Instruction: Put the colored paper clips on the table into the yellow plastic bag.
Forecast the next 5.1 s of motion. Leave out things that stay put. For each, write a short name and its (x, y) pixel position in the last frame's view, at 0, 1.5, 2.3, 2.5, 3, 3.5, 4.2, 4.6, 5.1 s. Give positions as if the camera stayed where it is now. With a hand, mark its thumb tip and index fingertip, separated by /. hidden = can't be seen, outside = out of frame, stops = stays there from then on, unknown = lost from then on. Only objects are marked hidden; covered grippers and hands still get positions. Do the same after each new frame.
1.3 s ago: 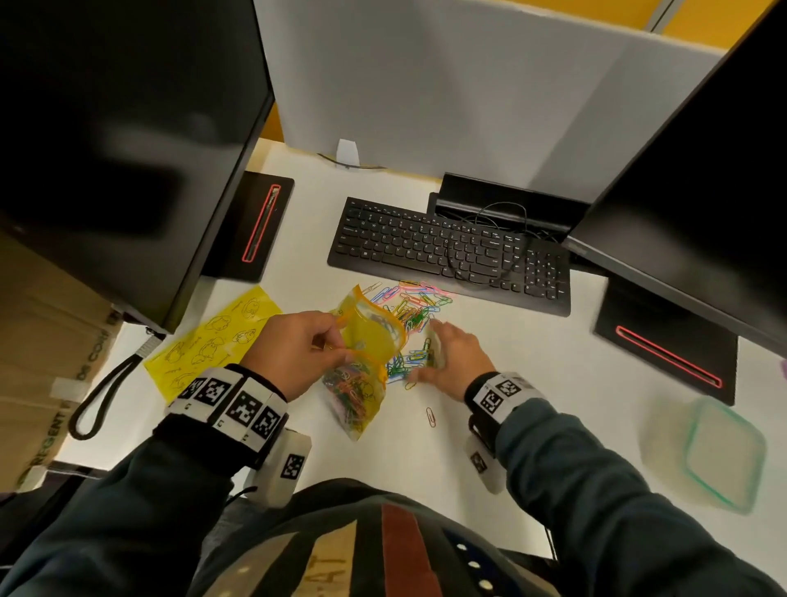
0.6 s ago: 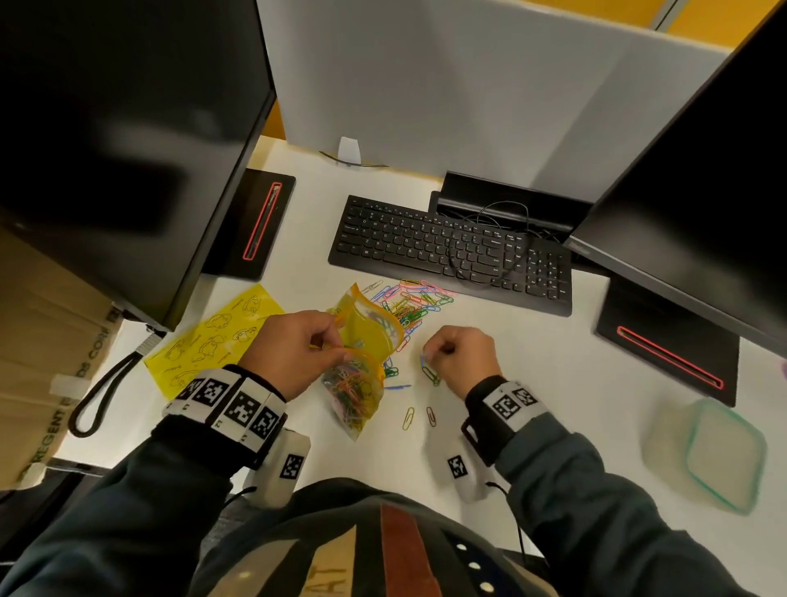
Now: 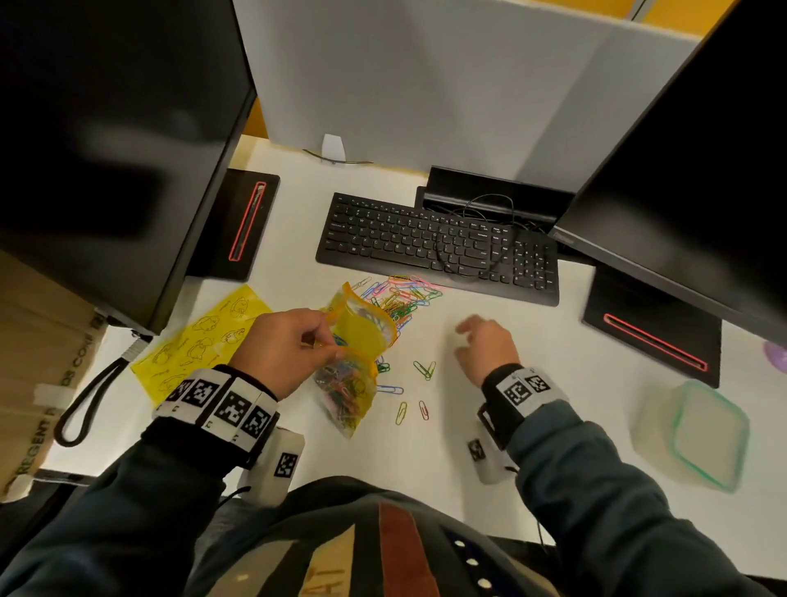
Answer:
yellow plastic zip bag: (353, 356) (341, 353) (338, 355) (338, 355) (339, 353) (322, 350) (320, 351) (325, 351) (324, 357)
left hand: (343, 354)/(332, 353) (321, 352)/(307, 352) (319, 353)/(306, 353) (322, 350)/(310, 351) (325, 347)/(312, 348) (301, 350)/(285, 352) (301, 356)/(285, 356) (311, 355)/(296, 356) (308, 364)/(295, 363)
right hand: (461, 347)/(455, 330) (387, 395)/(398, 363) (402, 356)/(397, 352) (417, 328)/(411, 324) (405, 376)/(405, 351) (380, 371)/(354, 353) (410, 360)/(399, 358) (357, 297)/(349, 297) (409, 387)/(392, 341)

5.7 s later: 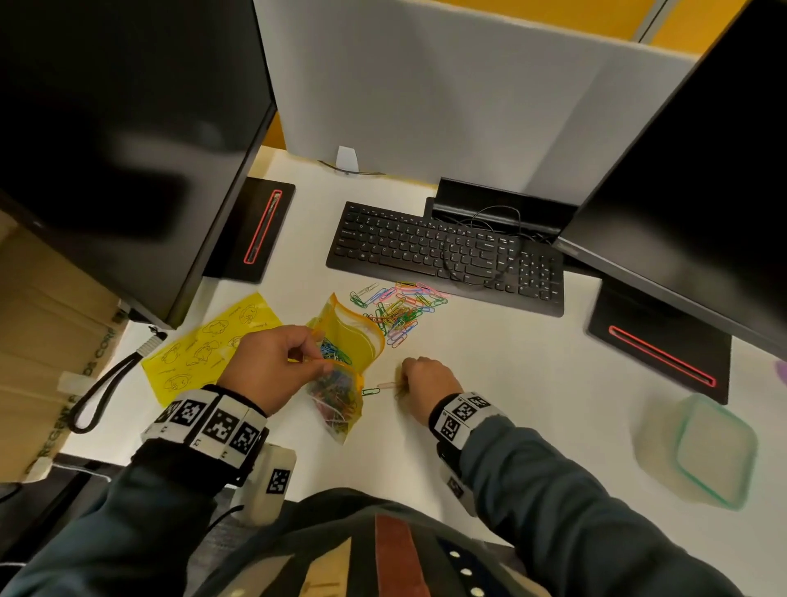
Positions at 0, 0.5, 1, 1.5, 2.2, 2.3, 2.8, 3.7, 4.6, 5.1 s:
yellow plastic zip bag: (343, 364) (353, 368) (337, 372) (331, 370) (326, 370) (324, 370) (311, 370) (315, 370) (319, 364) (303, 375)
bunch of colored paper clips: (401, 308) (401, 308) (401, 308) (401, 308) (401, 308) (401, 308) (401, 308) (401, 308) (375, 327) (371, 347)
left hand: (325, 368)/(317, 366) (342, 367)/(332, 366) (318, 377)/(308, 378) (311, 369)/(297, 370) (308, 367)/(294, 369) (306, 367)/(292, 369) (291, 375)/(276, 376) (310, 365)/(295, 366) (302, 375)/(287, 377) (271, 386)/(259, 389)
right hand: (406, 387)/(406, 382) (388, 328)/(379, 327) (436, 422)/(432, 380) (420, 388)/(424, 384) (441, 397)/(435, 392) (444, 401)/(432, 390) (364, 379)/(360, 374) (317, 337)/(317, 337) (359, 324)/(353, 287) (374, 356)/(359, 332)

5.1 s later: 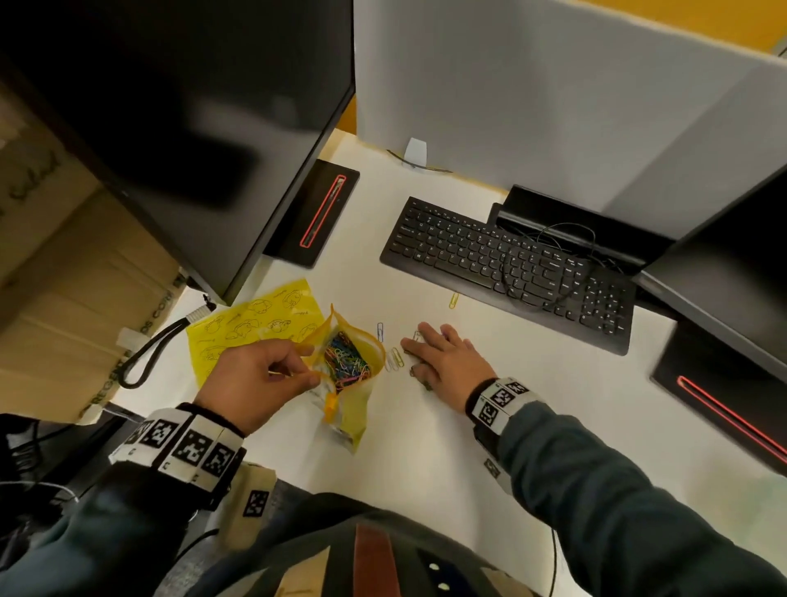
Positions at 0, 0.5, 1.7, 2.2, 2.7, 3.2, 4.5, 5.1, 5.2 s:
yellow plastic zip bag: (347, 374) (346, 377) (371, 378) (377, 381) (377, 388) (370, 383) (379, 381) (371, 380) (370, 380)
bunch of colored paper clips: (416, 354) (456, 354) (438, 374) (443, 379) (420, 387) (436, 381) (436, 381) (423, 381) (425, 381)
left hand: (313, 379)/(302, 382) (315, 384)/(303, 386) (357, 380)/(343, 378) (363, 382)/(349, 380) (370, 384)/(359, 382) (354, 384)/(338, 382) (364, 378)/(350, 374) (354, 380)/(339, 377) (356, 380)/(339, 378)
right hand: (417, 364)/(404, 336) (407, 380)/(396, 355) (472, 377)/(466, 365) (496, 375)/(488, 367) (427, 341)/(408, 336) (473, 439)/(490, 368) (454, 332)/(438, 317) (446, 379)/(436, 371) (452, 376)/(446, 371)

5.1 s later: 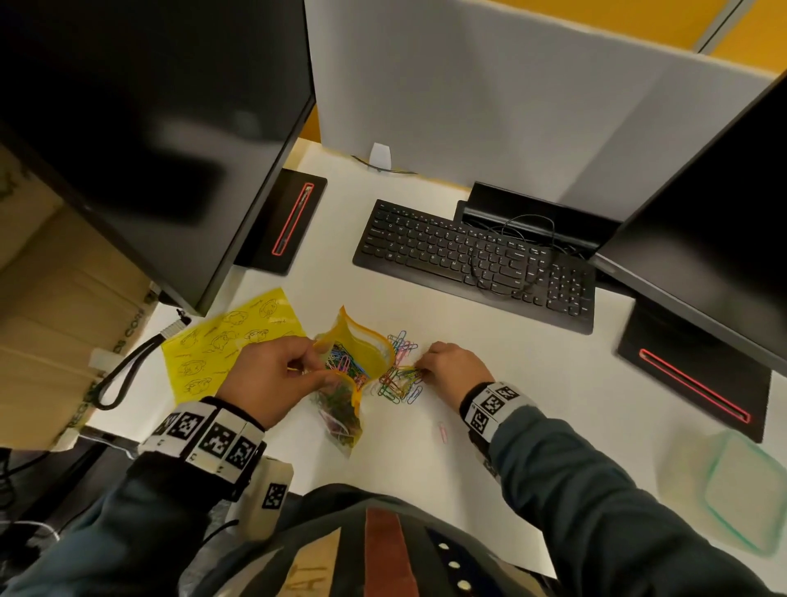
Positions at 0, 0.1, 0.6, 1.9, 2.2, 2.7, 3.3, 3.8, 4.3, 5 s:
bunch of colored paper clips: (402, 374) (404, 374) (406, 393) (406, 393) (406, 393) (407, 388) (404, 389) (402, 392) (392, 395) (392, 395)
left hand: (333, 378)/(318, 376) (334, 377)/(318, 377) (346, 377)/(332, 378) (337, 383)/(322, 385) (337, 387)/(321, 386) (338, 384)/(325, 382) (345, 384)/(333, 382) (345, 382)/(333, 381) (349, 378)/(337, 377) (342, 380)/(329, 381)
right hand: (424, 371)/(415, 364) (430, 368)/(424, 364) (399, 337)/(387, 340) (406, 318)/(399, 318) (396, 334)/(393, 306) (433, 398)/(424, 367) (428, 391)/(432, 378) (419, 372)/(414, 369) (421, 335)/(411, 332) (476, 386)/(466, 375)

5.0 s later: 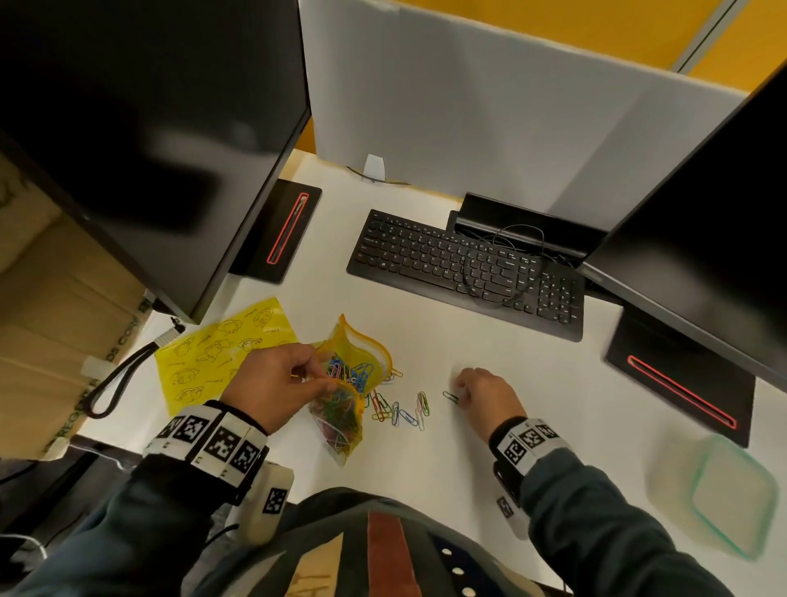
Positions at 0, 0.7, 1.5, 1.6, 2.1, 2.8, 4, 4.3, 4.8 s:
yellow plastic zip bag: (347, 385) (346, 384) (333, 384) (324, 386) (311, 392) (322, 391) (315, 395) (322, 392) (323, 391)
bunch of colored paper clips: (397, 407) (397, 407) (397, 407) (397, 407) (361, 406) (368, 416) (443, 397) (431, 390) (434, 406)
left hand: (335, 387)/(322, 388) (333, 387)/(320, 388) (317, 385)/(299, 384) (302, 387)/(283, 388) (278, 397)/(265, 399) (305, 396)/(288, 396) (295, 398)/(279, 397) (306, 396)/(291, 395) (303, 397)/(289, 398)
right hand: (468, 393)/(459, 382) (422, 392)/(413, 388) (395, 334)/(388, 323) (396, 387)/(390, 347) (389, 383)/(377, 378) (339, 359)/(332, 341) (439, 431)/(450, 373) (436, 399)/(436, 348) (452, 394)/(412, 391)

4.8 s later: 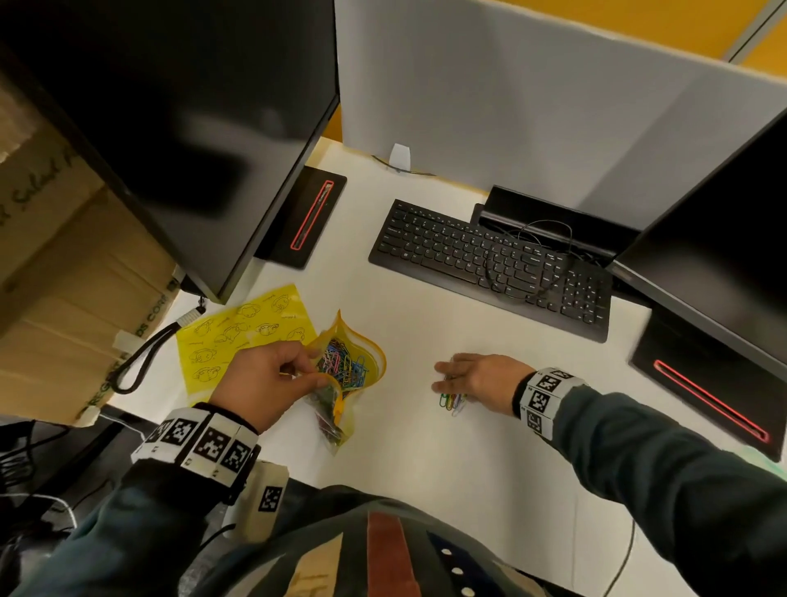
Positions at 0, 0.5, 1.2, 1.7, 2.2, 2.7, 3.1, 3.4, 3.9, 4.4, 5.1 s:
yellow plastic zip bag: (343, 377) (347, 375) (385, 383) (384, 368) (385, 367) (394, 367) (394, 367) (397, 366) (391, 366) (387, 367) (380, 369)
bunch of colored paper clips: (451, 399) (446, 400) (394, 353) hidden hidden hidden hidden hidden hidden hidden hidden
left hand: (323, 381)/(310, 381) (332, 382)/(320, 380) (384, 370)/(368, 369) (366, 363)/(353, 361) (369, 361)/(356, 361) (382, 361)/(372, 358) (387, 360)/(376, 359) (389, 361)/(381, 357) (377, 361)/(366, 356) (373, 364)/(360, 361) (364, 370)/(352, 368)
right hand: (470, 388)/(429, 383) (492, 434)/(470, 416) (408, 338)/(382, 330) (457, 417)/(462, 381) (464, 394)/(451, 385) (459, 334)/(446, 327) (512, 356)/(502, 344) (545, 404)/(530, 401) (474, 398)/(466, 397) (469, 401)/(466, 396) (490, 405)/(483, 395)

